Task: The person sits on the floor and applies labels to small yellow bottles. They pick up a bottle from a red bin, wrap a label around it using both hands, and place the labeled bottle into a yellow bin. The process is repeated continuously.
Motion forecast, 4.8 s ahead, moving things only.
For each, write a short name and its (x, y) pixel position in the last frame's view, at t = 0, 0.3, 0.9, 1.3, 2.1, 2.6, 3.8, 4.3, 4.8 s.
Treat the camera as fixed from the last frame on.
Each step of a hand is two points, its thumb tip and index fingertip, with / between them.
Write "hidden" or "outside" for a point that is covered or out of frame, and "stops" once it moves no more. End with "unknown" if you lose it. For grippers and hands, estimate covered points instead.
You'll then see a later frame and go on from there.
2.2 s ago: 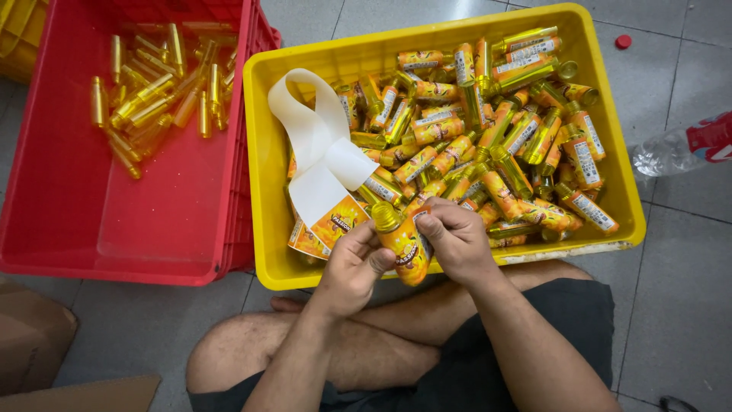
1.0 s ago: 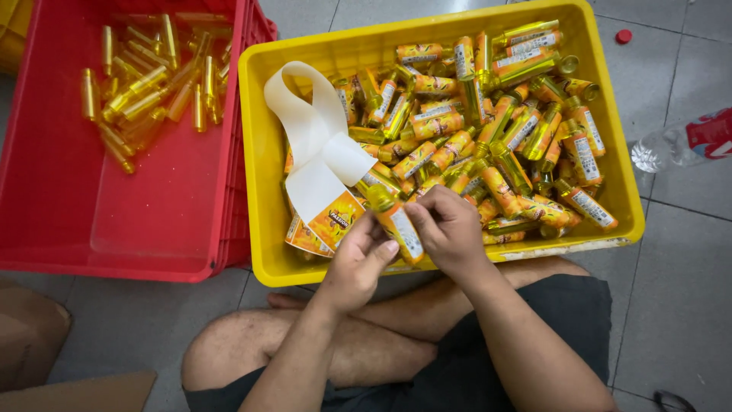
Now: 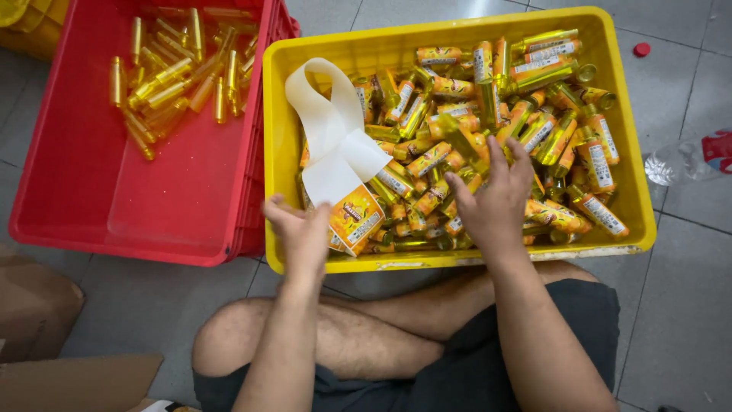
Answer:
small yellow bottle with orange label: (460, 137) (476, 128) stops
white backing strip of orange labels: (337, 154) (352, 155) (365, 146) (364, 148) (364, 140) (340, 143) (319, 122) stops
small yellow bottle: hidden hidden hidden hidden hidden hidden (142, 102) (163, 104) (362, 180)
orange Passion sticker label: (356, 215) (369, 203) (396, 181) (395, 211) (401, 201) (595, 160) (147, 93) (245, 112) (450, 185)
left hand: (327, 206)/(277, 195) (368, 220)/(332, 180) (393, 227)/(393, 230) (390, 246)/(409, 241) (400, 242)/(415, 229) (341, 192)/(301, 163) (167, 123)/(154, 99) (165, 112)/(146, 92) (369, 193)/(365, 164)
right hand: (448, 174)/(490, 138) (391, 223)/(397, 175) (394, 229)/(400, 207) (405, 237)/(403, 229) (408, 220)/(407, 211) (637, 171)/(623, 162) (154, 95)/(162, 97) (253, 113)/(273, 125) (461, 178)/(462, 192)

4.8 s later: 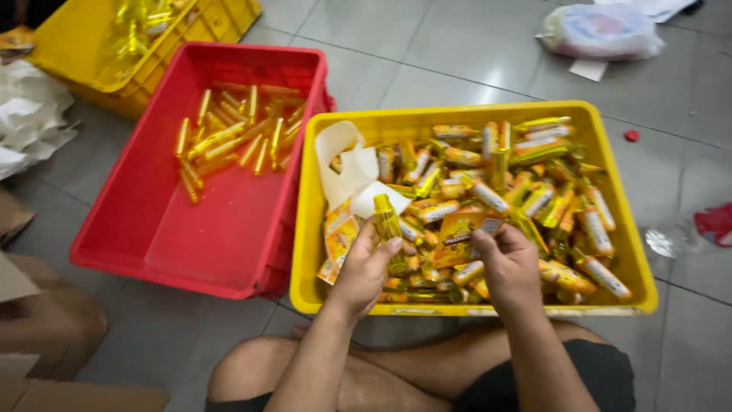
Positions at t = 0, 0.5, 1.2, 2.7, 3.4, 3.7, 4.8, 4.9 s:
small yellow bottle: (389, 229) (390, 234) (391, 229) (396, 238) (399, 239) (400, 239) (409, 241) (409, 242)
orange Passion sticker label: (467, 237) (450, 238) (445, 243) (438, 249) (437, 249) (430, 252) stops
left hand: (395, 241)/(392, 217) (384, 234)/(387, 216) (380, 227)/(384, 206) (387, 231)/(390, 207) (390, 234)/(395, 208) (390, 235)/(394, 209) (399, 241)/(406, 210) (399, 242)/(408, 211)
right hand: (476, 232)/(477, 244) (458, 227)/(458, 244) (454, 230)/(454, 245) (445, 237)/(446, 246) (443, 236)/(446, 244) (438, 244)/(441, 250) stops

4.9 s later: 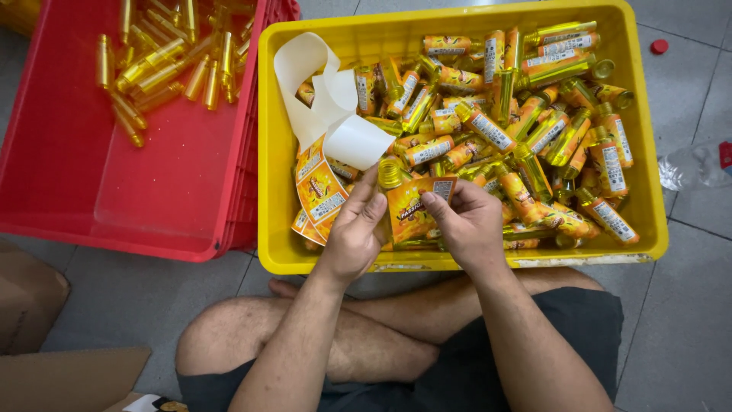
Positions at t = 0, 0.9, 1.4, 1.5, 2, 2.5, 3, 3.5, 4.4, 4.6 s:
small yellow bottle: (395, 199) (399, 200) (388, 209) (390, 208) (402, 212) (413, 215) (418, 220) (417, 214) (381, 193) (372, 205)
orange Passion sticker label: (419, 208) (422, 208) (410, 212) (411, 212) (419, 215) (426, 218) (425, 225) (423, 219) (388, 201) (384, 211)
left hand: (382, 200)/(392, 158) (429, 253)/(403, 175) (331, 195)/(404, 163) (384, 198)/(405, 175) (399, 212)/(411, 190) (419, 234)/(418, 178) (416, 240)/(422, 206) (414, 227)/(421, 195) (378, 194)/(373, 174) (375, 195)/(358, 184)
right hand: (428, 197)/(430, 198) (451, 183)/(440, 200) (439, 191)/(430, 204) (443, 191)/(435, 206) (447, 188)/(438, 203) (451, 186)/(443, 200) (439, 189)/(432, 207) (433, 192)/(428, 207) (395, 224)/(402, 183) (390, 221)/(394, 192)

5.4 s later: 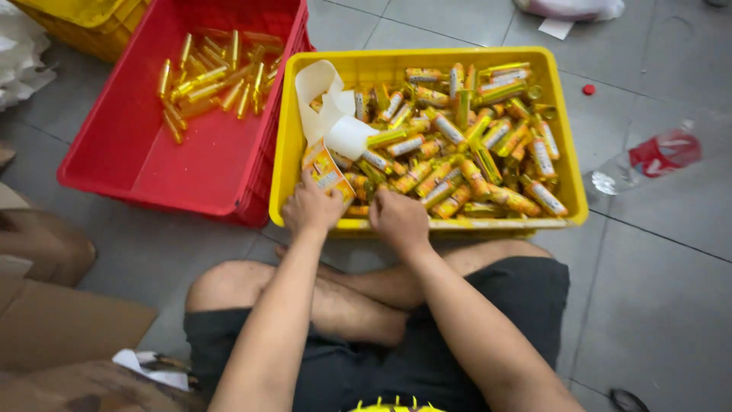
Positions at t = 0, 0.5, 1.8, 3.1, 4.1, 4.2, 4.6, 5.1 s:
white backing strip of orange labels: (329, 126) (329, 126) (344, 131) (349, 140) (336, 137) stops
small yellow bottle: hidden hidden (156, 117) (156, 117) (156, 117) (156, 117) (163, 117) (152, 135)
orange Passion sticker label: hidden hidden (334, 151) (356, 185) (244, 153) (222, 129) (180, 101) (212, 104)
left hand: (334, 191)/(309, 171) (332, 202)/(312, 174) (326, 184)/(306, 166) (352, 196)/(357, 192) (229, 158)/(204, 142) (198, 141)/(175, 130) (175, 132)/(168, 129) (155, 136)/(149, 135)
right hand: (377, 201)/(382, 206) (380, 213)/(388, 213) (369, 217)/(382, 225) (367, 181)/(366, 180) (257, 158)/(264, 169) (228, 129)/(243, 147) (189, 98)/(188, 109) (223, 101)/(226, 115)

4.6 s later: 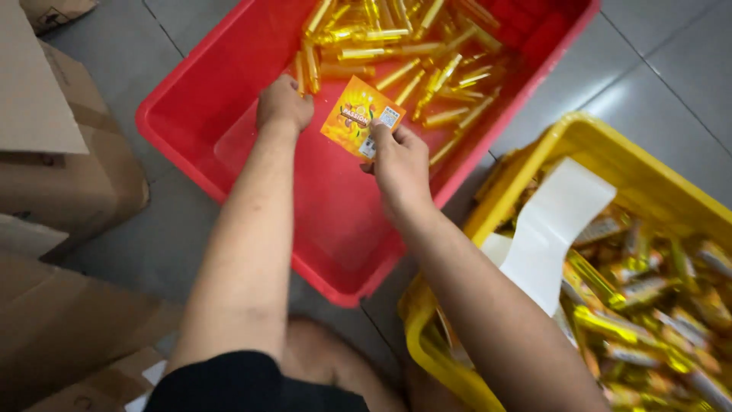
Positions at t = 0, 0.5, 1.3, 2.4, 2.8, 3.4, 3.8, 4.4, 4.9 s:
small yellow bottle: (300, 76) (272, 86) (627, 408) (627, 400) (632, 399) (631, 399) (638, 406) outside outside
orange Passion sticker label: (361, 118) (426, 182) outside outside outside outside outside outside outside
left hand: (305, 102)/(296, 90) (275, 89)/(267, 82) (612, 386)/(615, 347) (601, 397)/(609, 359) (609, 396)/(610, 356) (603, 394)/(606, 357) (609, 400)/(615, 364) outside/(671, 407) outside
right hand: (378, 124)/(365, 132) (448, 191)/(436, 206) outside outside outside outside outside outside outside

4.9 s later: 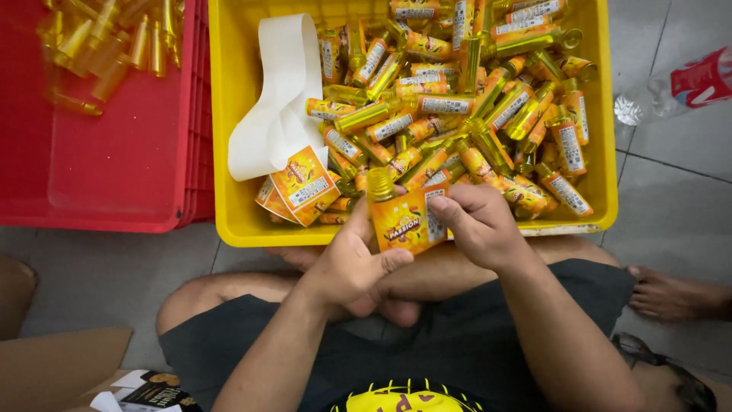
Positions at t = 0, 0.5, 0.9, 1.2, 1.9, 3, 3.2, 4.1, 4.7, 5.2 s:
small yellow bottle: (388, 209) (398, 236) (405, 239) (398, 266) (420, 285) (410, 261) (401, 250) (388, 161) (381, 179) (381, 179)
orange Passion sticker label: (409, 221) (424, 246) (431, 254) (432, 272) (447, 286) (425, 269) (416, 261) (391, 165) hidden hidden
left hand: (411, 264)/(403, 195) (371, 240)/(422, 226) (421, 285)/(429, 220) (417, 314)/(418, 239) (431, 333)/(436, 277) (413, 291)/(419, 241) (407, 285)/(405, 229) (365, 223)/(348, 190) (301, 218)/(274, 207) (305, 225)/(289, 212)
right hand: (434, 199)/(444, 231) (455, 225)/(450, 244) (460, 235)/(451, 232) (519, 265)/(464, 218) (468, 263)/(467, 267) (440, 261)/(447, 265) (429, 261)/(432, 261) (395, 177)/(415, 162) (392, 189)/(411, 164) (391, 209)/(415, 166)

